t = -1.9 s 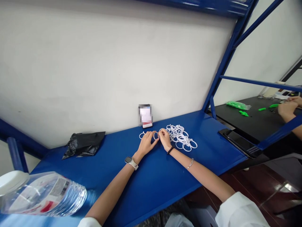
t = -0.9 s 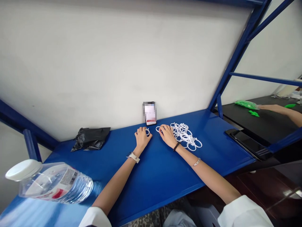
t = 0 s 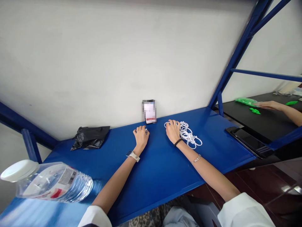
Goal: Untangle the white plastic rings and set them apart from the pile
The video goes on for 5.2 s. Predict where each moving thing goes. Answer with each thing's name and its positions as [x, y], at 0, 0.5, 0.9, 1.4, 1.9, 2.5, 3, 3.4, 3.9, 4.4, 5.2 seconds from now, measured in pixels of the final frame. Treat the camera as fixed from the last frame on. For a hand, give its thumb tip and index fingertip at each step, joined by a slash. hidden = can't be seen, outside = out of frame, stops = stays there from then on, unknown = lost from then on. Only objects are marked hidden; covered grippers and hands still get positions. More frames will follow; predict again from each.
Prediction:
left hand: [146, 130]/[147, 128] [155, 131]/[156, 125] [157, 132]/[158, 129] [156, 131]/[156, 132] [154, 131]/[155, 133] [153, 130]/[153, 133] [153, 129]/[154, 131] [157, 131]/[155, 127] [156, 130]/[152, 124] [157, 131]/[155, 126] [157, 130]/[154, 127]
right hand: [168, 126]/[165, 126] [158, 130]/[155, 129] [157, 130]/[156, 130] [158, 130]/[155, 130] [157, 131]/[156, 131] [160, 129]/[158, 132] [156, 128]/[154, 127] [157, 127]/[157, 128] [158, 127]/[157, 126] stops

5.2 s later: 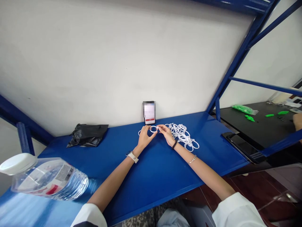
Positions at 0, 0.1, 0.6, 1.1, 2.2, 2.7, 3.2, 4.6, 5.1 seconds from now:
left hand: [156, 131]/[153, 128] [156, 132]/[153, 127] [155, 132]/[154, 125] [157, 133]/[153, 131] [155, 131]/[154, 127] [157, 132]/[153, 134] [154, 131]/[151, 138] [153, 129]/[153, 138] [157, 132]/[157, 134]
right hand: [158, 127]/[157, 127] [159, 127]/[157, 126] [158, 128]/[157, 126] [158, 127]/[157, 128] [159, 127]/[157, 127] [158, 127]/[157, 131] [156, 129]/[158, 136] [154, 131]/[154, 131] [158, 131]/[159, 133]

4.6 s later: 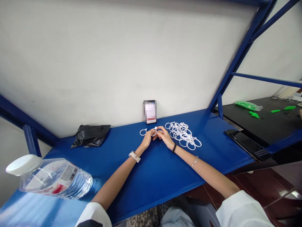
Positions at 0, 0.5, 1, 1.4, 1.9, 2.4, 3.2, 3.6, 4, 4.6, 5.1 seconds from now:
white plastic ring: [153, 132] [157, 132] stops
left hand: [154, 128]/[155, 137] [159, 131]/[158, 133] [159, 131]/[158, 135] [159, 131]/[157, 134] [157, 129]/[156, 134] [157, 128]/[157, 132] [159, 130]/[159, 133] [160, 131]/[157, 127] [162, 132]/[161, 130] [162, 132]/[159, 138] [159, 130]/[156, 138]
right hand: [156, 131]/[156, 130] [160, 130]/[160, 132] [160, 131]/[159, 134] [160, 131]/[159, 133] [157, 131]/[158, 134] [157, 128]/[158, 133] [161, 126]/[160, 128] [161, 125]/[160, 128] [161, 125]/[160, 129] [160, 126]/[162, 132] [159, 128]/[163, 133]

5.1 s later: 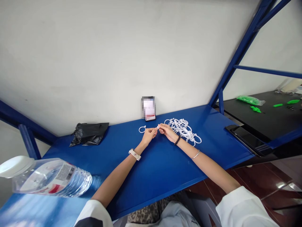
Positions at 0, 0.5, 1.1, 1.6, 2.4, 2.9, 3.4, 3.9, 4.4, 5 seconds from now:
left hand: [158, 127]/[155, 135] [158, 127]/[155, 135] [161, 131]/[155, 131] [157, 125]/[157, 131] [158, 126]/[157, 131] [156, 125]/[155, 131] [157, 126]/[155, 131] [157, 126]/[156, 132] [158, 126]/[156, 133] [154, 123]/[154, 129]
right hand: [158, 125]/[162, 129] [158, 125]/[162, 129] [157, 126]/[155, 126] [158, 126]/[154, 124] [158, 126]/[156, 127] [160, 125]/[157, 128] [158, 127]/[156, 127] [158, 128]/[156, 129] [160, 128]/[158, 131] [157, 124]/[154, 125]

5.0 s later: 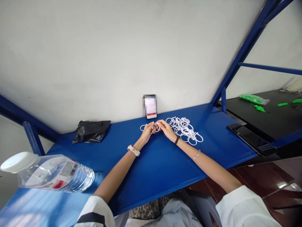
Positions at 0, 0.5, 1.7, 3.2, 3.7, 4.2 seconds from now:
left hand: [155, 121]/[155, 127] [162, 129]/[161, 124] [157, 123]/[158, 128] [159, 124]/[161, 128] [159, 125]/[160, 130] [156, 124]/[157, 127]

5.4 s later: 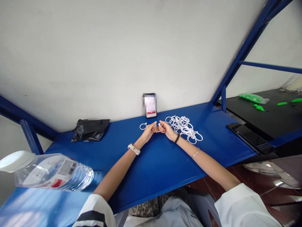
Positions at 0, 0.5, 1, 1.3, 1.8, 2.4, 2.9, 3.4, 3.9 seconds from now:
left hand: [157, 121]/[152, 130] [156, 121]/[156, 127] [157, 125]/[155, 133] [159, 128]/[158, 136] [160, 130]/[160, 137] [161, 131]/[157, 139] [161, 131]/[155, 139] [161, 131]/[158, 139] [162, 132]/[160, 139]
right hand: [159, 120]/[164, 129] [159, 121]/[160, 128] [160, 125]/[158, 131] [161, 128]/[161, 134] [161, 131]/[160, 136] [161, 132]/[161, 136] stops

